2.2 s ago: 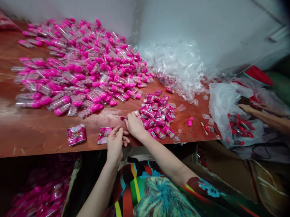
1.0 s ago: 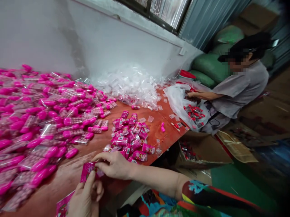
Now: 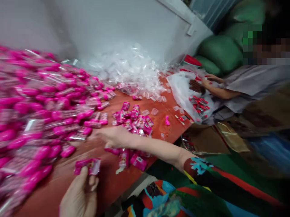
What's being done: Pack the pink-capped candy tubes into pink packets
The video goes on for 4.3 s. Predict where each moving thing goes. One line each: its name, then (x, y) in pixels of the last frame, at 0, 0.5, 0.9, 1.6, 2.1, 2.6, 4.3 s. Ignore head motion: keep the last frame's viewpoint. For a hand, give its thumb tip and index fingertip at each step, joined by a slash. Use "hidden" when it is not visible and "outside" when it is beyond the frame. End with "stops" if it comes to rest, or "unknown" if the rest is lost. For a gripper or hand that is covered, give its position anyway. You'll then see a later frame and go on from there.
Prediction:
pink printed packet: (87, 166) (83, 169) (73, 185) (78, 214) (84, 203) (98, 193) hidden
pink-capped candy tube: hidden (101, 125) (100, 162) (105, 200) (105, 200) (105, 193) hidden
left hand: (92, 164)/(87, 165) (88, 165)/(83, 173) (76, 182)/(71, 195) (92, 200)/(99, 203) (104, 204)/(108, 200) (111, 198)/(117, 198) unknown
right hand: (97, 139)/(94, 135) (105, 122)/(102, 120) (99, 169)/(101, 162) (105, 207)/(106, 194) (107, 209)/(100, 182) (107, 199)/(101, 181) (75, 214)/(65, 202)

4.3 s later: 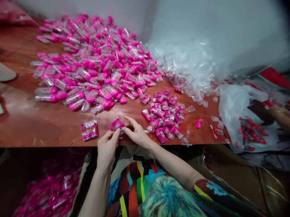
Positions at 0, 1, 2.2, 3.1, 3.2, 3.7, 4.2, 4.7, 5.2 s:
pink printed packet: (117, 125) (131, 109) (129, 124) (136, 129) (135, 130) hidden hidden hidden hidden
pink-capped candy tube: hidden (140, 90) (135, 129) (137, 132) (137, 132) hidden hidden hidden hidden
pink printed packet: hidden hidden (119, 130) (119, 130) (119, 130) (117, 131) (118, 127) (125, 122) (123, 112)
right hand: (123, 128)/(120, 121) (138, 92)/(139, 91) (135, 134)/(134, 123) (138, 137)/(135, 127) (138, 136)/(135, 127) (119, 132)/(118, 125) (122, 130)/(118, 121) (130, 121)/(125, 118) (130, 96)/(128, 95)

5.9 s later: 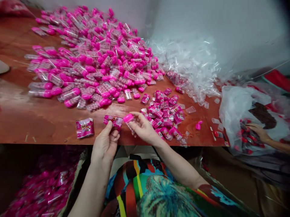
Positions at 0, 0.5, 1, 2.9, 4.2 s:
pink printed packet: (113, 122) (119, 127) (126, 127) hidden hidden
pink-capped candy tube: (130, 122) (130, 131) (132, 134) hidden hidden
pink printed packet: hidden hidden (113, 131) (115, 125) (115, 115)
pink-capped candy tube: (128, 95) (128, 95) (128, 95) (128, 95) (131, 109)
left hand: (115, 121)/(111, 126) (127, 127)/(127, 134) (133, 131)/(134, 137) unknown
right hand: (129, 120)/(129, 113) (126, 136)/(128, 124) (134, 134)/(132, 127) (119, 128)/(115, 120) (128, 112)/(129, 106)

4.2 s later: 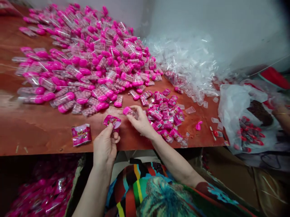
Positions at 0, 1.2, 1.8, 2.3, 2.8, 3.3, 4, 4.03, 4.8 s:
pink printed packet: (112, 122) (127, 137) (130, 136) (129, 137) (125, 135) (125, 140) (125, 137) (125, 137) (131, 136)
pink-capped candy tube: (130, 112) (141, 123) (139, 123) (138, 123) (135, 136) (135, 139) (134, 142) (134, 143) (135, 145)
left hand: (116, 123)/(114, 126) (131, 138)/(128, 143) (133, 139)/(131, 146) (132, 136)/(127, 141) (127, 133)/(123, 139) (136, 136)/(135, 143) (134, 135)/(133, 142) (134, 136)/(133, 143) (139, 137)/(138, 143)
right hand: (127, 115)/(128, 109) (133, 135)/(132, 131) (134, 134)/(131, 131) (135, 132)/(132, 127) (135, 141)/(137, 128) (133, 145)/(133, 132) (136, 146)/(134, 133) stops

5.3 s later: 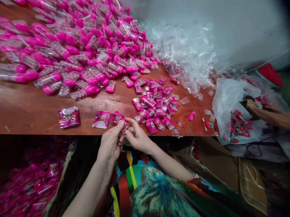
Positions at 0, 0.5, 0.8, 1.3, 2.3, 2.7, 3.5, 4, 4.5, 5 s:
pink printed packet: (118, 118) (117, 119) (122, 120) (125, 122) hidden hidden hidden hidden hidden hidden
pink printed packet: (101, 119) (101, 119) (101, 119) (101, 119) (101, 119) (102, 118) (113, 118) (100, 117) (98, 114) (108, 108)
left hand: (126, 121)/(125, 128) (127, 122)/(128, 127) (130, 125)/(130, 133) (132, 126)/(132, 132) (101, 122)/(99, 124) (105, 120)/(107, 123) (117, 124)/(116, 125) (101, 125)/(98, 133) (103, 122)/(102, 128) (118, 107)/(115, 112)

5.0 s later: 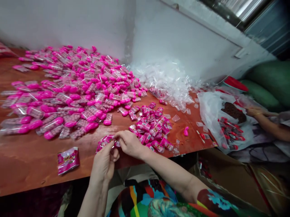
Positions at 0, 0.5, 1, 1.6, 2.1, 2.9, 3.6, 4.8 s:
pink printed packet: (110, 142) (102, 144) (97, 150) (103, 152) (111, 151) (111, 153) (117, 154) (116, 157)
pink-capped candy tube: (123, 112) (121, 115) (117, 125) (117, 153) (121, 156) (121, 159) (123, 158) (123, 161)
left hand: (119, 140)/(117, 144) (107, 145)/(101, 156) (105, 149)/(98, 157) (108, 152)/(106, 160) (121, 154)/(119, 162) (120, 156)/(119, 164) (119, 155)/(122, 167) (122, 158)/(124, 165)
right hand: (119, 139)/(113, 138) (122, 114)/(119, 112) (117, 127)/(117, 127) (120, 150)/(119, 152) (122, 160)/(119, 147) (122, 161)/(120, 149) (124, 161)/(123, 150) (126, 163)/(122, 153)

